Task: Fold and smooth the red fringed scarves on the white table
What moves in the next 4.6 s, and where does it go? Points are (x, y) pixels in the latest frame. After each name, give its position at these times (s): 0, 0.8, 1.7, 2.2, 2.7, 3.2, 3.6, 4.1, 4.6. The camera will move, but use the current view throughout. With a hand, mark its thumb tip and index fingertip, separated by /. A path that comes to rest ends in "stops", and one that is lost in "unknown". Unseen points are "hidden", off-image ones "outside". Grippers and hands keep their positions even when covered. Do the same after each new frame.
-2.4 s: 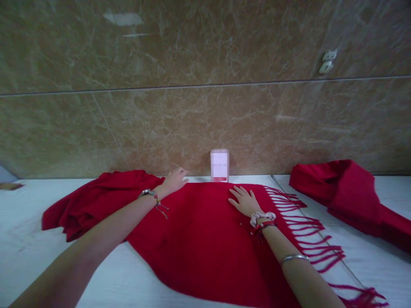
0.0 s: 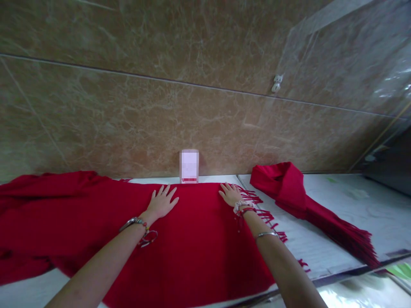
red fringed scarf: (151, 235) (149, 241) (151, 230) (152, 228) (154, 231) (160, 223) (158, 226) (154, 232) (146, 237)
left hand: (177, 198)/(175, 189) (174, 196)/(176, 190) (84, 300)/(108, 263) (118, 267)/(136, 249) (26, 271)/(57, 252) (116, 258)/(122, 252) (65, 232)/(83, 229) outside (121, 246)/(133, 226)
right hand: (219, 192)/(220, 186) (218, 200)/(219, 190) (150, 269)/(149, 244) (159, 261)/(158, 235) (159, 259)/(159, 235) (160, 258)/(160, 235) (162, 255)/(161, 235) (163, 255)/(161, 235) (197, 247)/(193, 227)

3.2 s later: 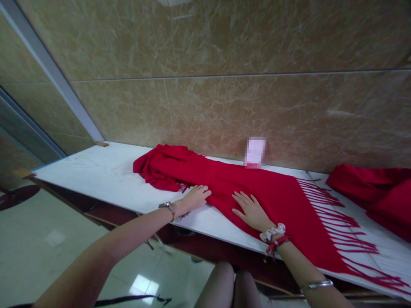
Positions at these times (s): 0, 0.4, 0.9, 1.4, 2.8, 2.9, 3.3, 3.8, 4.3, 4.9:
red fringed scarf: (231, 188) (231, 189) (227, 193) (220, 195) (215, 199) (214, 200) (215, 197) stops
left hand: (205, 199)/(208, 197) (187, 175)/(192, 176) (147, 195)/(160, 200) (207, 194)/(212, 185) unknown
right hand: (232, 209)/(230, 196) (233, 208)/(230, 197) (233, 208)/(230, 197) (258, 214)/(255, 200) (271, 178)/(270, 172) (275, 178)/(274, 172) (249, 205)/(246, 192) (232, 216)/(226, 204) (260, 191)/(255, 185) (276, 175)/(271, 168)

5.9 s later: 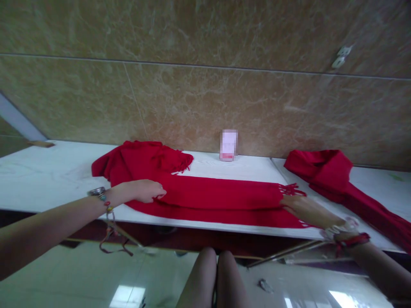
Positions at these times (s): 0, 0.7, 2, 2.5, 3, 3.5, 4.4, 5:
red fringed scarf: (183, 195) (188, 189) (192, 188) stops
left hand: (153, 197)/(157, 199) (196, 194)/(200, 183) (247, 186)/(246, 179) stops
right hand: (285, 206)/(281, 211) (254, 196)/(250, 186) (272, 177)/(273, 176) (266, 176)/(264, 174) (269, 176)/(267, 176) (279, 178)/(274, 177) (286, 179)/(281, 181) (290, 183)/(287, 187)

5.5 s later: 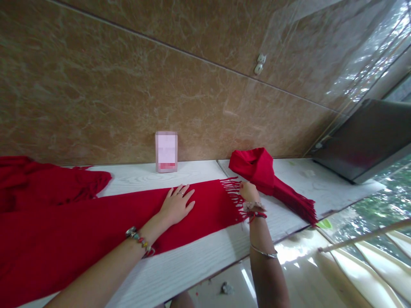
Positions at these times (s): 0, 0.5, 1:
right hand: (241, 187)/(236, 188) (245, 197)/(240, 197) (250, 200)/(243, 196)

